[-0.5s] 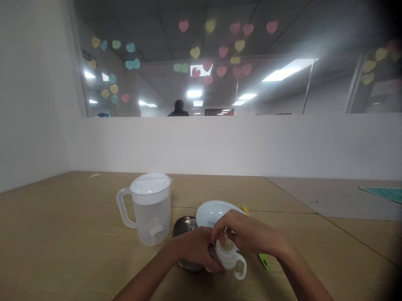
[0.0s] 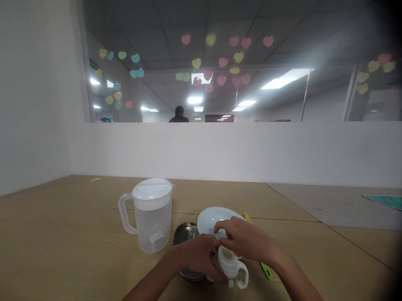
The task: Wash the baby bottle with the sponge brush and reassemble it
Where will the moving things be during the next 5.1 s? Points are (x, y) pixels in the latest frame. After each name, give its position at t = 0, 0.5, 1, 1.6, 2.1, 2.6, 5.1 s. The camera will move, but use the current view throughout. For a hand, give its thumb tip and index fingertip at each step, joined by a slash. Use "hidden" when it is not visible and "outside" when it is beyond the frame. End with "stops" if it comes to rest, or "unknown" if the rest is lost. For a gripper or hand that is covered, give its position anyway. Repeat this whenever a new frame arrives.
baby bottle with white handles: (229, 278) (229, 281) (228, 286) (228, 280) (228, 280) (228, 280) (230, 296)
white screw ring: (228, 258) (228, 265) (227, 267) (229, 261) (229, 261) (229, 261) (230, 271)
clear dome cap: hidden hidden hidden (194, 215) (228, 244) (229, 246) (226, 252)
left hand: (226, 283)/(231, 263) (227, 286)/(224, 267) (215, 286)/(218, 252) (195, 220)/(196, 210) (227, 259)/(233, 237) (228, 262)/(230, 241) unknown
right hand: (223, 236)/(217, 236) (225, 252)/(215, 239) (218, 241)/(216, 235) (224, 233)/(219, 217) (237, 262)/(225, 238) (234, 262)/(229, 240) (224, 265)/(221, 244)

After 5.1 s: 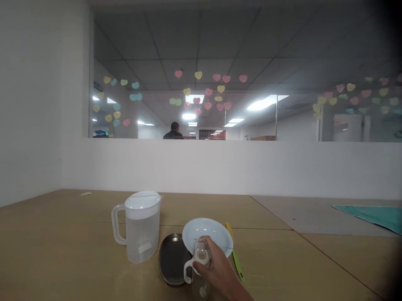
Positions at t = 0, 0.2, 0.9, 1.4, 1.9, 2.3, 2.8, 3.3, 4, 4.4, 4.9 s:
white screw ring: (201, 262) (202, 258) (205, 263) (200, 269) (203, 268) (202, 262) (201, 263) (196, 258) (200, 261) (201, 259) (214, 235)
silicone nipple: (201, 253) (203, 251) (205, 255) (205, 259) (205, 263) (203, 257) (203, 256) (199, 250) (203, 250) (203, 251) (223, 228)
clear dome cap: (201, 249) (203, 247) (205, 253) (210, 255) (216, 240) (209, 244) hidden hidden hidden hidden hidden
right hand: (199, 260)/(198, 243) (197, 257)/(200, 240) (199, 257)/(203, 237) (202, 255)/(212, 236) (213, 241)/(215, 226) (217, 250)/(207, 233) (214, 249)/(203, 243) (201, 248)/(200, 242) (204, 256)/(202, 235) (212, 252)/(206, 235) (217, 235)/(215, 225)

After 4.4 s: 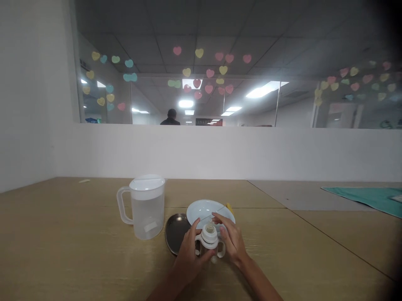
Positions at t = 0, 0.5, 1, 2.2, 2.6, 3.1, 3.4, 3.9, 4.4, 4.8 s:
white screw ring: (210, 234) (222, 213) (241, 210) hidden hidden hidden hidden (220, 219) (223, 215) (214, 231)
silicone nipple: (210, 227) (230, 207) (250, 214) hidden hidden hidden hidden (223, 221) (229, 216) (227, 219)
weighted straw with valve disc: hidden (213, 225) (228, 215) hidden hidden hidden hidden hidden hidden hidden
right hand: (219, 229)/(212, 214) (224, 213)/(221, 205) (240, 208)/(242, 207) unknown

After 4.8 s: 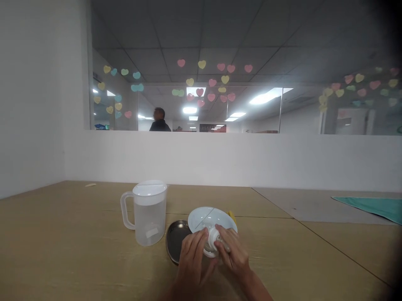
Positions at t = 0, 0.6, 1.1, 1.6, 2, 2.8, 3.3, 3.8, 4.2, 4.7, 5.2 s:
white screw ring: (214, 239) (212, 247) (211, 234) (196, 226) (207, 234) stops
silicone nipple: (228, 228) (225, 233) (222, 239) (228, 231) (225, 233) (219, 236) stops
clear pitcher with white lid: (150, 213) (150, 213) (150, 213) (150, 213) (150, 213) (150, 207) (172, 204) (175, 207) (185, 214) (185, 217) (152, 203)
left hand: (212, 259)/(208, 235) (216, 265)/(215, 245) (210, 243)/(208, 224) (198, 230)/(195, 219) (184, 223)/(184, 214) (162, 213)/(134, 211) (170, 219)/(156, 203) (174, 221)/(163, 205) (173, 226)/(163, 208) (172, 226)/(164, 209) (162, 216)/(136, 209)
right hand: (219, 241)/(216, 226) (222, 254)/(219, 237) (230, 230)/(215, 227) (223, 224)/(224, 222) (222, 228)/(221, 231) (222, 227)/(221, 232) (223, 227)/(221, 233) (225, 227)/(223, 233) (219, 236)/(221, 249) (220, 235)/(222, 249) (228, 231)/(227, 244)

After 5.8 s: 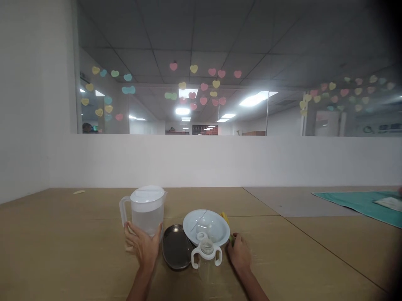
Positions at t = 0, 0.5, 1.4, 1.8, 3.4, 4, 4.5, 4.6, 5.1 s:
weighted straw with valve disc: hidden hidden (207, 209) (206, 205) hidden (172, 245) stops
clear dome cap: (202, 228) (202, 228) (202, 228) (202, 228) (202, 228) (201, 222) (206, 206) (213, 207) (216, 211)
yellow sponge brush with green handle: (229, 232) (240, 238) (216, 208) (211, 211) (225, 238) (235, 241) (217, 243) (220, 242) (231, 250)
left hand: (159, 221)/(130, 219) (204, 230)/(217, 230) (204, 213)/(209, 214) (208, 206)/(210, 211) (188, 217)/(188, 216) (200, 220)/(203, 209) (206, 200)/(202, 197) (214, 206)/(209, 199) (216, 210)/(212, 199)
right hand: (233, 242)/(232, 236) (239, 248)/(235, 240) (239, 242)/(235, 233) (238, 241)/(234, 232) (241, 241)/(237, 234) (241, 240)/(238, 231) (232, 240)/(226, 227) (233, 241)/(228, 227) (234, 240)/(229, 226)

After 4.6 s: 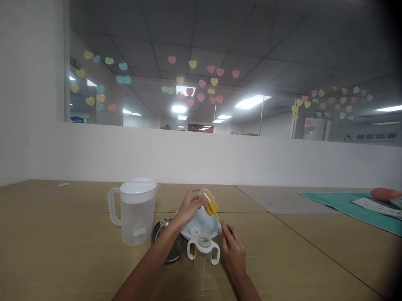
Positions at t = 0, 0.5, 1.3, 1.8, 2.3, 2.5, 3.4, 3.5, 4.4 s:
silicone nipple: hidden hidden hidden hidden hidden (200, 226) (186, 197) (174, 212) hidden
clear dome cap: (207, 197) (209, 200) (170, 231) stops
yellow sponge brush with green handle: (217, 217) (219, 216) (221, 216) (217, 219) (218, 226) (221, 225) (213, 222) (218, 220) (219, 219)
left hand: (207, 198)/(202, 192) (209, 202)/(205, 191) (170, 233)/(174, 223) (194, 218)/(192, 221) (202, 232)/(206, 228) (202, 233)/(205, 231) (185, 200)/(188, 192) (172, 221)/(178, 207) (195, 228)/(195, 227)
right hand: (224, 233)/(220, 220) (225, 232)/(221, 219) (228, 232)/(225, 222) (229, 234)/(224, 224) (233, 235)/(228, 227) (234, 236)/(228, 228) (228, 237)/(220, 223) (230, 236)/(223, 223) (232, 235)/(226, 224)

